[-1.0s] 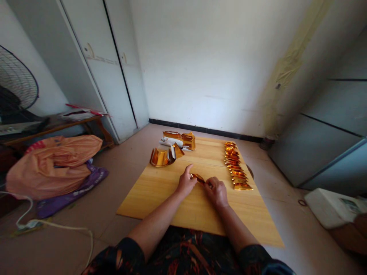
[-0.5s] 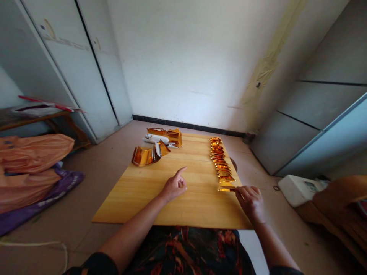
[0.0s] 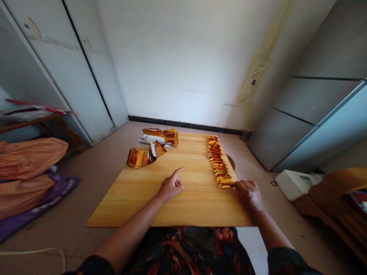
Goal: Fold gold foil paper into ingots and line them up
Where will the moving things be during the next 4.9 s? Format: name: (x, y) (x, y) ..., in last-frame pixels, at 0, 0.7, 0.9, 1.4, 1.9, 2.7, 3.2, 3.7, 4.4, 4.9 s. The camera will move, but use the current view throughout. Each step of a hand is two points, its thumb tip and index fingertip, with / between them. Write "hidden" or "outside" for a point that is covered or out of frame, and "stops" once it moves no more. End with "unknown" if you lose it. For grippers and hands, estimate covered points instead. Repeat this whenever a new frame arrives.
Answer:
gold foil sheet with white back: (140, 157) (140, 157) (140, 157) (140, 157) (142, 154) (143, 153) (170, 157) (175, 170) (172, 179) (175, 183)
left hand: (181, 186)/(183, 169) (181, 187)/(183, 170) (180, 186)/(183, 170) (161, 164)/(163, 163) (150, 160)/(152, 160) (152, 156)/(151, 163) (165, 160)/(167, 160) (181, 180)/(180, 176) (171, 173)/(170, 158) (175, 176)/(176, 165)
right hand: (236, 184)/(235, 188) (233, 182)/(231, 182) (230, 183)/(230, 180) (192, 184)/(192, 188) (182, 180)/(182, 183) (182, 180)/(182, 183) (174, 173)/(183, 161) (185, 165)/(185, 158) (183, 175)/(177, 173) (184, 176)/(181, 175)

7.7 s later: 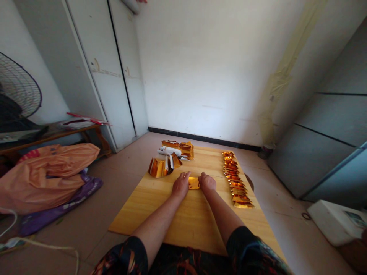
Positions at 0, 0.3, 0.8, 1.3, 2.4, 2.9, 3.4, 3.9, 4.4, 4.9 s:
left hand: (186, 180)/(190, 173) (189, 180)/(190, 177) (192, 184)/(192, 186) (191, 181)/(191, 184) (188, 184)/(194, 179) (190, 186)/(194, 182) (190, 184)/(193, 184) (190, 180)/(192, 179) (190, 182)/(192, 174) (190, 181)/(191, 175)
right hand: (201, 177)/(202, 179) (200, 177)/(201, 179) (206, 177)/(205, 177) (193, 195)/(192, 186) (201, 190)/(198, 186) (199, 186)/(199, 188) (203, 186)/(203, 190) (204, 182)/(204, 178) (204, 183)/(204, 182) (205, 183)/(204, 183)

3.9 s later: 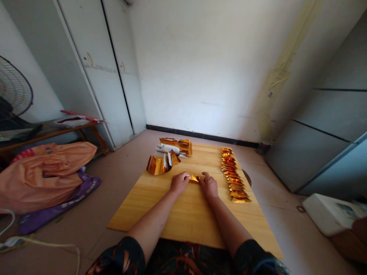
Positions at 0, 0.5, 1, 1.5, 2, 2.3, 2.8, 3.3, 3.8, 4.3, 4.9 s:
left hand: (189, 177)/(190, 175) (189, 178)/(191, 170) (189, 178)/(189, 172) (191, 178)/(191, 179) (192, 184)/(193, 184) (192, 183)/(193, 183) (190, 190)/(196, 187) (189, 189)/(194, 187) (190, 190)/(195, 188) (188, 192)/(193, 187) (192, 184)/(197, 181)
right hand: (202, 178)/(202, 175) (203, 179)/(202, 178) (203, 180)/(203, 179) (202, 180)/(202, 182) (198, 181)/(202, 183) (198, 183)/(202, 182) (206, 183)/(203, 183) (193, 193)/(194, 181) (197, 193)/(198, 179) (194, 197)/(195, 185) (195, 197)/(196, 184)

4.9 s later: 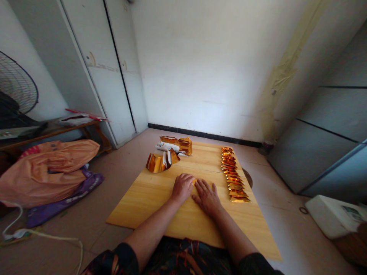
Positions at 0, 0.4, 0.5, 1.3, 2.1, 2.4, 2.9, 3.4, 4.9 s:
left hand: (190, 183)/(195, 180) (190, 183)/(194, 185) (191, 183)/(194, 185) (189, 185)/(193, 184) (191, 185)/(194, 187) (191, 182)/(193, 184) (191, 183)/(192, 182) (190, 181)/(190, 181) (191, 187)/(191, 189)
right hand: (193, 196)/(195, 183) (199, 188)/(198, 179) (201, 186)/(200, 178) (205, 187)/(200, 186) (205, 186)/(203, 187) (206, 183)/(205, 186) (205, 183)/(207, 186) (206, 182)/(207, 181) (204, 182)/(204, 178)

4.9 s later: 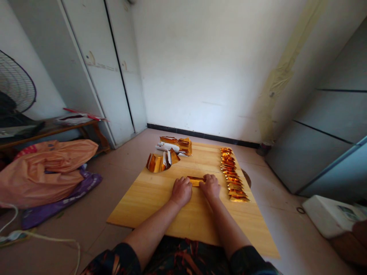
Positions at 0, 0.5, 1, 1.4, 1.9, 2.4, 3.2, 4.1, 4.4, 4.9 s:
left hand: (191, 186)/(191, 189) (190, 186)/(190, 190) (190, 186)/(191, 189) (190, 186)/(191, 188) (188, 187)/(192, 188) (190, 188)/(191, 187) (187, 191)/(192, 189) (183, 189)/(192, 180) (184, 187)/(190, 178) (184, 185)/(188, 176)
right hand: (203, 182)/(204, 178) (209, 185)/(208, 179) (197, 183)/(202, 173) (208, 183)/(206, 176) (202, 188)/(199, 188) (205, 189)/(202, 178) (204, 193)/(199, 187) (206, 189)/(201, 186) (204, 188)/(201, 187) (205, 188)/(201, 182)

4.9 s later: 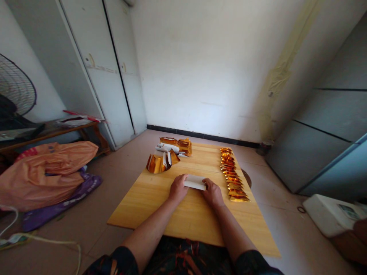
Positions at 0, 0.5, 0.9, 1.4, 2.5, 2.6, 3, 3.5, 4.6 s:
left hand: (185, 185)/(189, 177) (184, 185)/(191, 178) (185, 184)/(190, 176) (184, 183)/(189, 181) (198, 193)/(201, 191) (197, 194)/(198, 191) (196, 195)/(197, 191) (196, 196)/(196, 189) (193, 194)/(195, 188)
right hand: (206, 189)/(202, 183) (207, 186)/(202, 185) (202, 183)/(202, 182) (204, 184)/(202, 183) (205, 190)/(202, 191) (205, 190)/(202, 190) (210, 182)/(207, 181) (201, 177)/(199, 177) (201, 187)/(200, 187)

